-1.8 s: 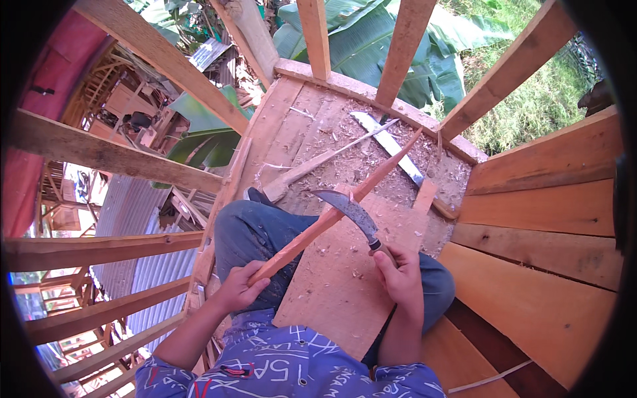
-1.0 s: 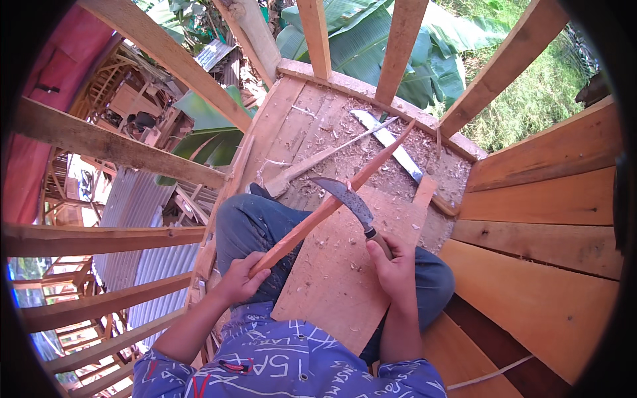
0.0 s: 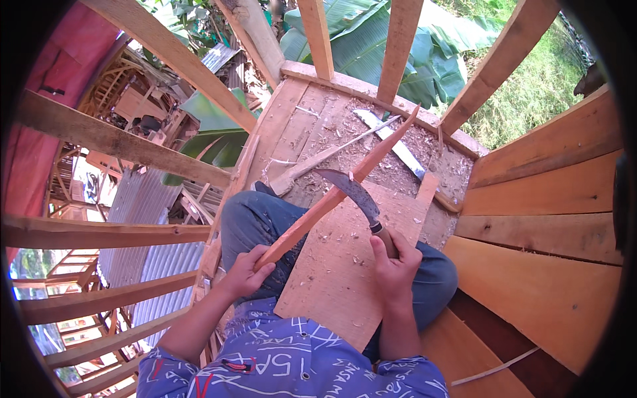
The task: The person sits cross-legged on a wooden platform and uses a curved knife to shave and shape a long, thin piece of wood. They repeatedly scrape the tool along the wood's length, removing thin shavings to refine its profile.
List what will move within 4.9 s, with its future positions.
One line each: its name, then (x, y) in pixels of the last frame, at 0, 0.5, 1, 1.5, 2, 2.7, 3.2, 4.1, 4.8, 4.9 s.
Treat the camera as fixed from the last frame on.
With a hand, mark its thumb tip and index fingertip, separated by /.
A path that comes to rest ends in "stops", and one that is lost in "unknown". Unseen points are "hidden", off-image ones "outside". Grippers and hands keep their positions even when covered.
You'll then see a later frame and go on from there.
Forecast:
long thin pointed wooden stick: (338, 192) (333, 192) (340, 193) (338, 192) (349, 200) (356, 225) (335, 192) (342, 206) (330, 190) (331, 189)
curved carving knife: (365, 202) (406, 193) (366, 202) (341, 222) (439, 197) (426, 220) (357, 252) (414, 177) (326, 236) (323, 234)
left hand: (273, 267)/(273, 255) (272, 265)/(273, 255) (274, 267)/(274, 255) (275, 266)/(274, 255) (277, 271)/(278, 259) (283, 283)/(274, 267) (284, 270)/(274, 259) (283, 276)/(276, 263) (280, 269)/(275, 256) (280, 269)/(275, 256)
right hand: (372, 238)/(381, 231) (395, 231)/(409, 225) (381, 232)/(385, 229) (363, 247)/(369, 236) (418, 225)/(417, 225) (405, 235)/(402, 238) (349, 263)/(362, 268) (404, 196)/(416, 216) (324, 245)/(355, 247) (325, 244)/(357, 247)

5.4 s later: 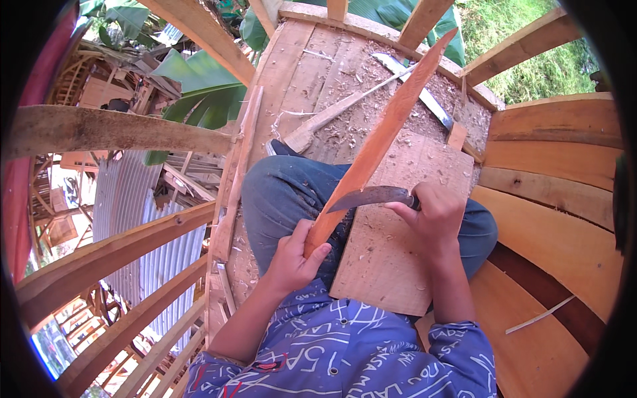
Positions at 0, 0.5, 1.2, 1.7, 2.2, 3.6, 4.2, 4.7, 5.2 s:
long thin pointed wooden stick: (379, 139) (382, 136) (365, 122) (406, 150) (427, 199) (418, 231) (411, 205) (410, 195) (422, 219)
curved carving knife: (384, 194) (390, 190) (373, 198) (407, 201) (448, 196) (489, 189) (459, 182) (415, 220) (506, 175)
left hand: (329, 245)/(318, 231) (331, 244)/(319, 233) (327, 247)/(318, 239) (349, 269)/(338, 254) (363, 300)/(352, 282) (350, 307)/(339, 286) (338, 307)/(328, 288) (335, 307)/(324, 290) (331, 310)/(320, 294)
right hand: (387, 205)/(422, 205) (392, 198)/(427, 198) (383, 206)/(414, 206) (430, 202)/(450, 208) (470, 196)/(475, 217) (476, 195)/(473, 221) (454, 199)/(460, 212) (446, 206)/(452, 217) (479, 193)/(477, 209)

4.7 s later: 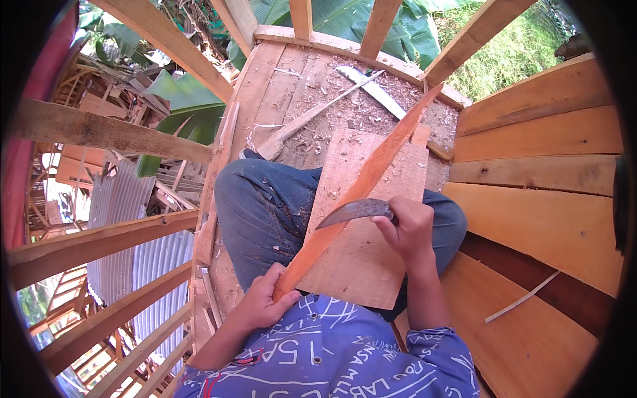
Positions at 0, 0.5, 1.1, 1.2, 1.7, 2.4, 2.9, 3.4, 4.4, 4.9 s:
long thin pointed wooden stick: (363, 187) (378, 209) (359, 203) (362, 203) (358, 209) (377, 193) (372, 182) (378, 219) (341, 172) (363, 167)
curved carving knife: (367, 208) (457, 157) (410, 182) (406, 189) (380, 199) (430, 174) (373, 209) (470, 161) (415, 181) (384, 201)
left hand: (297, 295)/(288, 279) (294, 298)/(284, 283) (286, 279)/(272, 265) (286, 276)/(272, 263) (293, 275)/(283, 264) (291, 270)/(287, 261) (300, 269)/(295, 260) (302, 289)/(297, 283) (293, 267)/(283, 259) (301, 267)/(288, 253)
right hand: (395, 192)/(407, 204) (429, 177)/(433, 195) (407, 197)/(401, 216) (389, 204)/(387, 217) (351, 220)/(351, 210) (422, 188)/(432, 209) (371, 221)/(404, 230) (458, 174)/(461, 200) (420, 194)/(431, 209) (385, 213)/(403, 227)

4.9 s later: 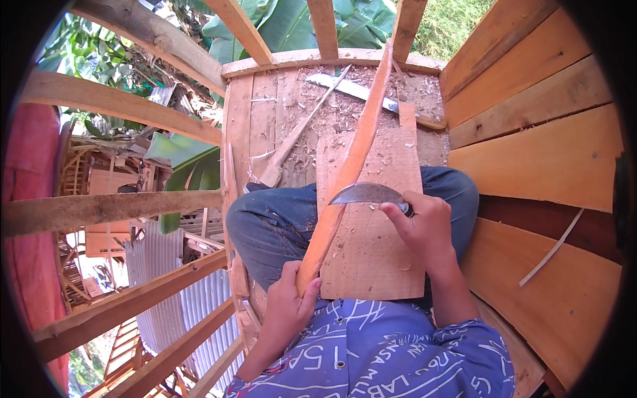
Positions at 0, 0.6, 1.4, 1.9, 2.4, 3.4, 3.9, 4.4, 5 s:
long thin pointed wooden stick: (350, 168) (351, 168) (336, 181) (395, 200) (334, 153) (363, 147) (376, 151) (372, 157) (329, 156)
curved carving knife: (379, 194) (372, 197) (435, 149) (432, 148) (370, 212) (381, 231) (388, 219) (395, 218) (387, 211)
left hand: (318, 278)/(304, 267) (320, 280)/(302, 267) (317, 284)/(312, 279) (340, 298)/(334, 290) (330, 266)/(312, 252) (343, 259)/(349, 266) (364, 270)/(366, 278) (358, 283)/(363, 291) (324, 271)/(334, 281)
right hand: (381, 205)/(408, 213) (369, 209)/(406, 210) (429, 164)/(448, 182) (437, 157)/(452, 183) (365, 225)/(369, 217) (382, 224)/(399, 233) (405, 197)/(418, 211) (410, 193)/(423, 209) (392, 214)/(403, 220)

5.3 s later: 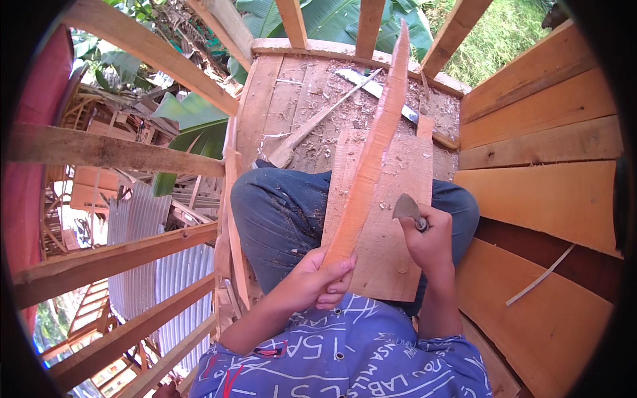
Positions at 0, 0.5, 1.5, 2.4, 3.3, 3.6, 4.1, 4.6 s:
long thin pointed wooden stick: (374, 149) (379, 156) (408, 174) (438, 180) (452, 181) (445, 181) (435, 176) (411, 153)
curved carving knife: (411, 212) (422, 189) (440, 166) (460, 173) (472, 172) (467, 167) (458, 154) (433, 134)
left hand: (348, 259)/(351, 267) (357, 259)/(358, 266) (348, 273)/(343, 263) (261, 271)/(245, 249) (239, 267)/(227, 255) (232, 256)/(220, 248) (233, 253)/(222, 242) (248, 261)/(238, 243)
right hand: (403, 216)/(414, 225) (396, 208)/(395, 195) (440, 176)/(444, 195) (428, 185)/(434, 192) (444, 184)/(444, 189) (440, 181)/(442, 187) (435, 170)/(435, 176) (409, 154)/(413, 166)

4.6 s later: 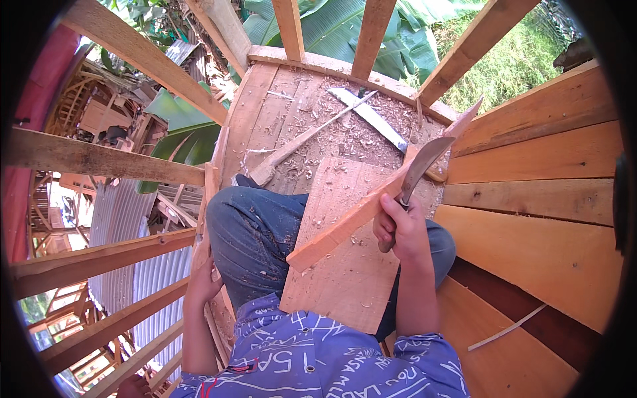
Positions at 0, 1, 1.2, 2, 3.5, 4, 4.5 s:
long thin pointed wooden stick: (386, 192) (385, 162) (403, 188) (381, 207) (299, 190) (277, 157) (294, 160)
curved carving knife: (413, 174) (360, 211) (430, 186) (399, 203) (395, 181) (404, 179) (418, 174)
left hand: (221, 273)/(213, 255) (320, 256)/(317, 245) (325, 291)/(316, 278) (307, 312)/(297, 293) (268, 274)/(267, 265) (267, 247)/(270, 244) (269, 258)/(268, 252)
right hand: (384, 194)/(388, 206) (353, 220)/(387, 224) (409, 194)/(426, 211) (376, 222)/(392, 232) (383, 200)/(393, 187) (388, 194)/(399, 186) (398, 192)/(410, 191)

